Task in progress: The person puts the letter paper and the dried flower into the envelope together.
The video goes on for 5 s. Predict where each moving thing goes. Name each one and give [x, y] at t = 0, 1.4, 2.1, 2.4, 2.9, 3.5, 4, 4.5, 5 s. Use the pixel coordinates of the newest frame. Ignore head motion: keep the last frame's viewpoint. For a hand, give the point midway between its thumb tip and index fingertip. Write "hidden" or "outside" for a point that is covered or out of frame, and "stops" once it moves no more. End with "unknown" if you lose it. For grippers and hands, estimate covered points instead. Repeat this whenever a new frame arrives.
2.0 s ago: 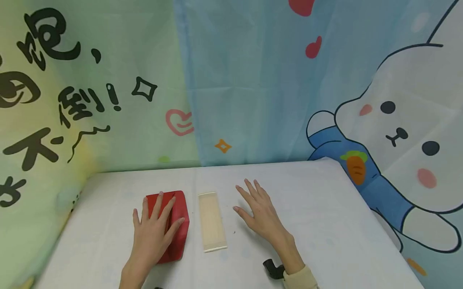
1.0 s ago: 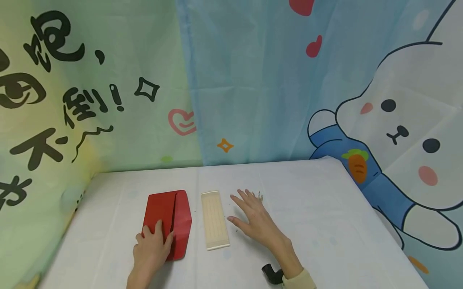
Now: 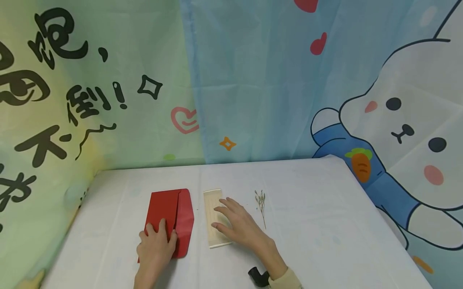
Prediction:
left hand: [180, 225] [180, 225] [180, 225] [181, 224] [186, 226] [191, 236] stops
right hand: [225, 214] [199, 222] [196, 227] [197, 227] [197, 228] [197, 228] [197, 228] [197, 227] [201, 221]

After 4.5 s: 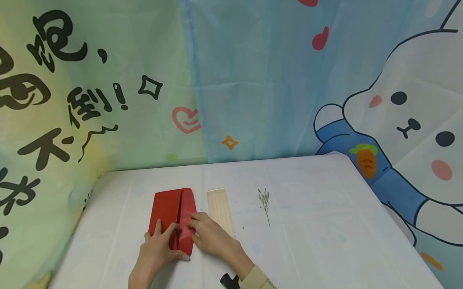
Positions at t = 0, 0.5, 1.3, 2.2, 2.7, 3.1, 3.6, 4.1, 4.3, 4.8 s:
right hand: [201, 226] [205, 220] [214, 213] [225, 212] stops

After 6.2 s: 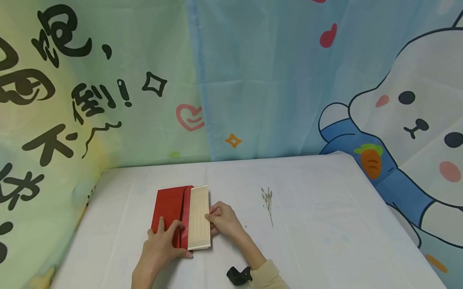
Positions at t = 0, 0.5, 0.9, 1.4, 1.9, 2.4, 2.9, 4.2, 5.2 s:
folded cream letter paper: [199, 218] [193, 218] [191, 218] [188, 219] [186, 218] [184, 218] [182, 220] hidden hidden
right hand: [217, 213] [211, 214] [208, 214] [205, 217] [201, 220] [198, 223] [195, 224] [190, 227] [210, 217]

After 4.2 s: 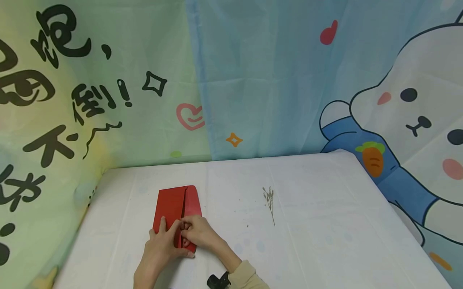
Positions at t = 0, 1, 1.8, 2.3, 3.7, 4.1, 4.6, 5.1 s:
dried flower sprig: [271, 203] [271, 203] [271, 203] [271, 203] [263, 203] [260, 204] [253, 205] [245, 204]
right hand: [191, 226] [212, 216] [237, 201] [266, 197] [276, 203] [273, 202] [266, 202] [258, 201]

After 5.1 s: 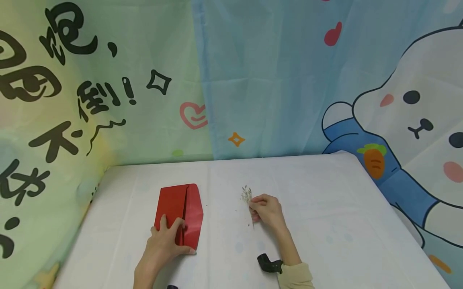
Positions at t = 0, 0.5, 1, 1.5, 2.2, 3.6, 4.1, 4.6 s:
dried flower sprig: [249, 201] [243, 202] [238, 203] [232, 203] [222, 207] [210, 208] [207, 211] [202, 212]
right hand: [259, 201] [254, 201] [249, 202] [243, 203] [234, 207] [223, 209] [218, 211] [213, 213]

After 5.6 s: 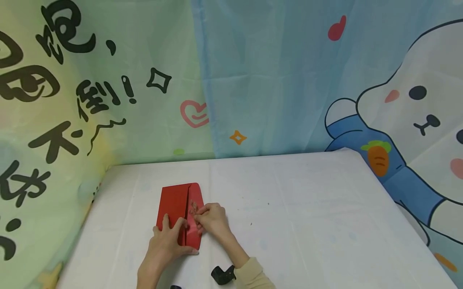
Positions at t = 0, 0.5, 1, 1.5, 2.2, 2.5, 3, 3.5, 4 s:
right hand: [206, 214] [201, 214] [199, 215] [197, 214] [197, 214] [197, 216] [205, 209] [198, 215] [199, 216]

